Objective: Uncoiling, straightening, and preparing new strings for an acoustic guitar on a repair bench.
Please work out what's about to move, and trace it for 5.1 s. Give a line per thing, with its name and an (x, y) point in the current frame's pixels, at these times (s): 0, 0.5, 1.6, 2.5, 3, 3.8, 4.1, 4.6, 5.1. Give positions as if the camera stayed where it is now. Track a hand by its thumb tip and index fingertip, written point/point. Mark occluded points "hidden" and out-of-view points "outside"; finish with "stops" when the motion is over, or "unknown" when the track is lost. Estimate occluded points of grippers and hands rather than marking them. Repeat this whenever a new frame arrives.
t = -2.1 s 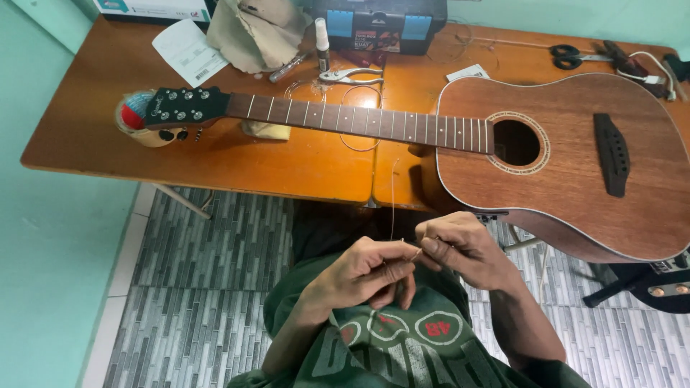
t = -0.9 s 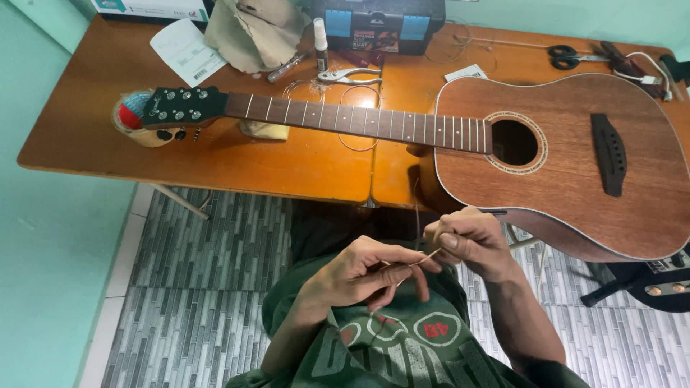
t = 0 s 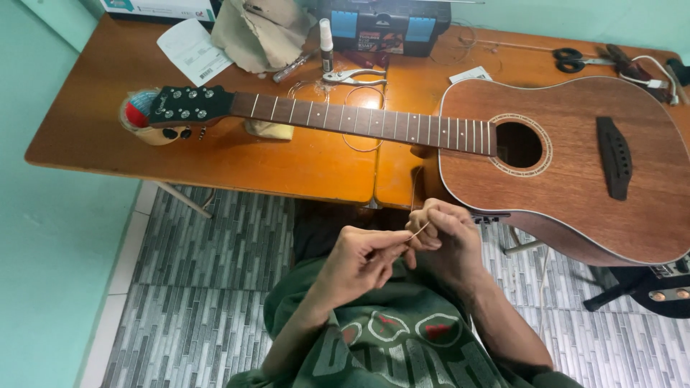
bronze guitar string: (416, 233) (383, 239) (396, 240) (372, 205) (371, 206) (407, 219) (399, 218) (398, 214) (383, 208)
left hand: (403, 244)/(419, 231) (373, 231)/(394, 210) (380, 228)/(391, 251) (333, 203)/(350, 196) (339, 202)/(359, 194) (379, 227)/(399, 222) (367, 208)/(380, 203) (368, 221)/(388, 191) (353, 224)/(334, 226)
right hand: (433, 210)/(434, 235) (398, 243)/(391, 212) (395, 232)/(382, 217) (440, 215)/(466, 200) (417, 217)/(401, 216) (430, 195)/(420, 197) (439, 193)/(438, 178) (415, 246)/(413, 174) (405, 243)/(420, 170)

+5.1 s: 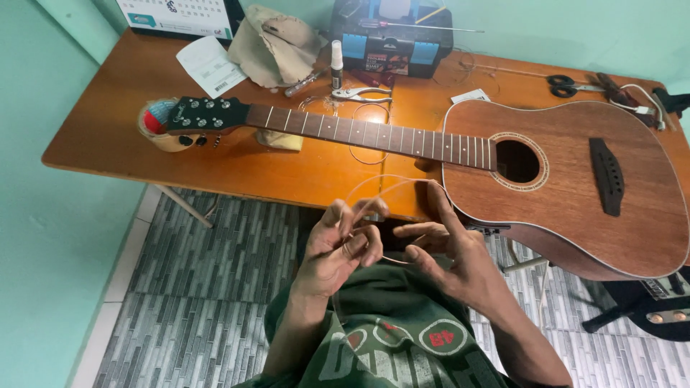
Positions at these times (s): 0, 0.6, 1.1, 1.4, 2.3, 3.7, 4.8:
bronze guitar string: (392, 218) (393, 210) (429, 241) (419, 245) (393, 291) (345, 204) (447, 155)
small black bridge pin: hidden hidden hidden hidden hidden (463, 15) (656, 186)
left hand: (363, 232)/(345, 234) (345, 241)/(353, 191) (245, 196)/(282, 164) (311, 224)/(332, 180) (384, 246)/(369, 247) (398, 195)/(408, 196) (624, 175)/(619, 177)
right hand: (412, 252)/(427, 184) (407, 280)/(389, 280) (428, 311)/(411, 322) (388, 315)/(382, 315) (396, 265)/(388, 241) (450, 17)/(450, 16) (645, 182)/(652, 175)

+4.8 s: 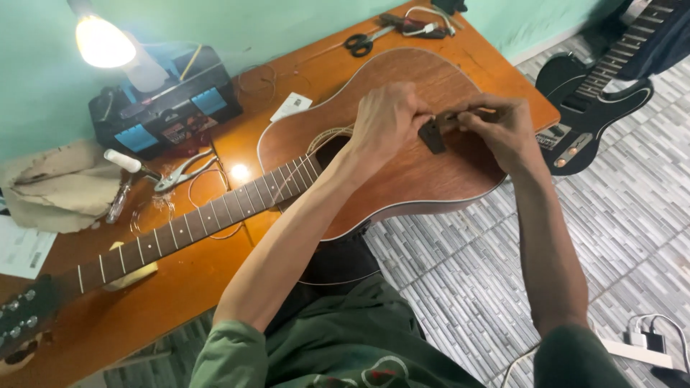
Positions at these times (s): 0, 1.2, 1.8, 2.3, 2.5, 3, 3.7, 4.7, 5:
bronze guitar string: (282, 192) (256, 288) (202, 314) (236, 207) (237, 210) (240, 208) (235, 213) (228, 215) (229, 214)
small black bridge pin: (451, 116) hidden (428, 87) (417, 119) (401, 129) (387, 130) (382, 139) (379, 140) (384, 135)
left hand: (427, 117)/(426, 120) (146, 254)/(151, 257) (129, 246)/(130, 251) (378, 130)/(375, 132) (376, 127)/(377, 131) (377, 138)/(380, 143) (374, 141)/(378, 140) (369, 142)/(370, 145) (373, 144)/(378, 134)

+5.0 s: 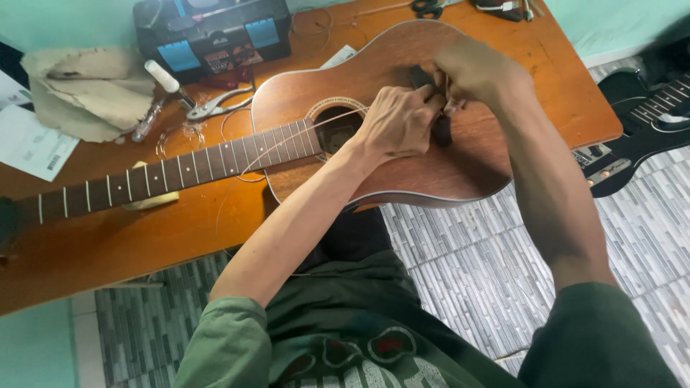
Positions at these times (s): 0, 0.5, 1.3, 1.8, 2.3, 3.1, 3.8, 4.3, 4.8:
bronze guitar string: (257, 160) (252, 156) (282, 178) (329, 196) (346, 218) stops
coiled bronze guitar string: (180, 148) (180, 148) (180, 148) (180, 148) (180, 148) (188, 194) (191, 189) (186, 189) (184, 191)
coiled thin guitar string: (244, 152) (244, 152) (244, 152) (244, 152) (244, 152) (212, 219) (222, 217) (205, 201) (200, 215)
folded yellow cloth: (151, 198) (151, 198) (151, 198) (151, 198) (151, 198) (148, 208) (163, 203) (156, 203) (143, 210)
left hand: (429, 118)/(437, 108) (426, 123)/(436, 117) (289, 183)/(299, 180) (203, 305)/(212, 299) (197, 255)/(198, 231) (203, 222)/(191, 189) (197, 209)/(186, 211) (208, 205)/(192, 200) (239, 245)/(212, 226)
right hand: (471, 94)/(449, 94) (469, 93)/(452, 103) (460, 113)/(468, 101) (464, 110)/(467, 93) (457, 99)/(456, 72) (362, 188)/(338, 150) (376, 238)/(351, 209) (375, 261)/(348, 225) (379, 276)/(346, 239)

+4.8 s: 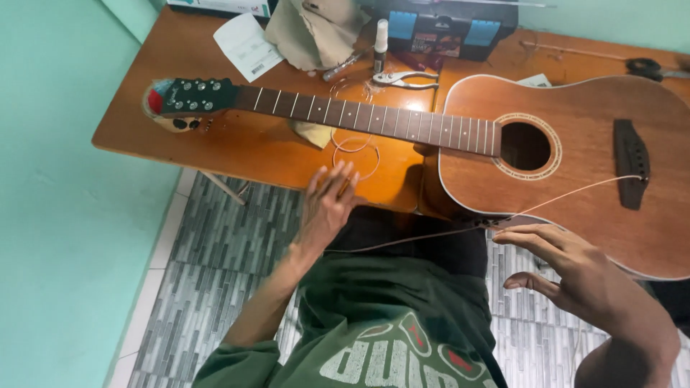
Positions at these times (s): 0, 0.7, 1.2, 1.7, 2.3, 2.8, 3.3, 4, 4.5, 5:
coiled bronze guitar string: (350, 134) (347, 132) (329, 140) (378, 171) (436, 194) (431, 216) (429, 223) (434, 208) (432, 225) (442, 226)
coiled thin guitar string: (356, 158) (404, 149) stops
folded yellow cloth: (313, 134) (313, 134) (293, 132) (304, 134) stops
left hand: (363, 200)/(358, 173) (351, 163)/(363, 147) (324, 152)/(325, 151) (341, 181)/(341, 175) (396, 196)/(407, 193) (414, 202)/(426, 188) (415, 201)/(426, 194) (405, 194)/(413, 181) (423, 206)/(436, 197) (437, 216)/(443, 215)
right hand: (510, 290)/(496, 241) (505, 300)/(489, 251) (494, 298)/(475, 252) (479, 288)/(461, 244) (448, 207)/(437, 191) (448, 209)/(446, 181) (453, 212)/(443, 187) (434, 228)/(474, 163) (457, 214)/(471, 166) (446, 213)/(447, 210)

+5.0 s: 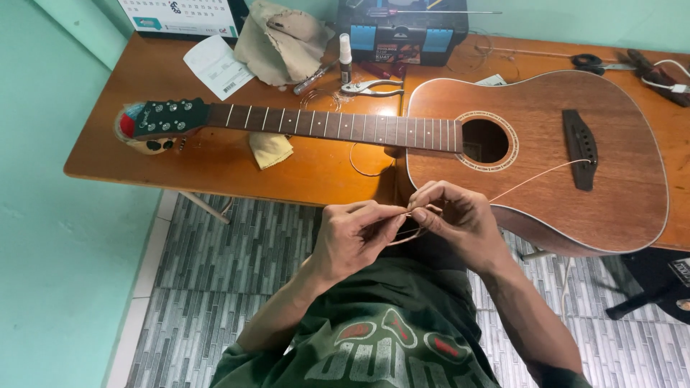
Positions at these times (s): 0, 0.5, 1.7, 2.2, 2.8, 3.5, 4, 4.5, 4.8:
coiled bronze guitar string: (406, 224) (407, 218) (406, 228) (405, 231) (401, 228) (403, 208) (417, 206) (397, 207) (405, 208)
left hand: (400, 216)/(406, 214) (402, 220)/(402, 226) (409, 224)/(409, 224) (405, 214)/(410, 211) (397, 210)/(399, 209) (371, 188)/(379, 188) (372, 191)/(388, 171) (374, 191)/(389, 211) (391, 194)/(406, 215)
right hand: (412, 212)/(413, 210) (403, 219)/(408, 216) (412, 220)/(414, 216) (414, 208)/(416, 207) (448, 200)/(450, 169) (431, 226)/(430, 192) (444, 191)/(436, 198) (429, 210)/(428, 199) (406, 234)/(402, 190)

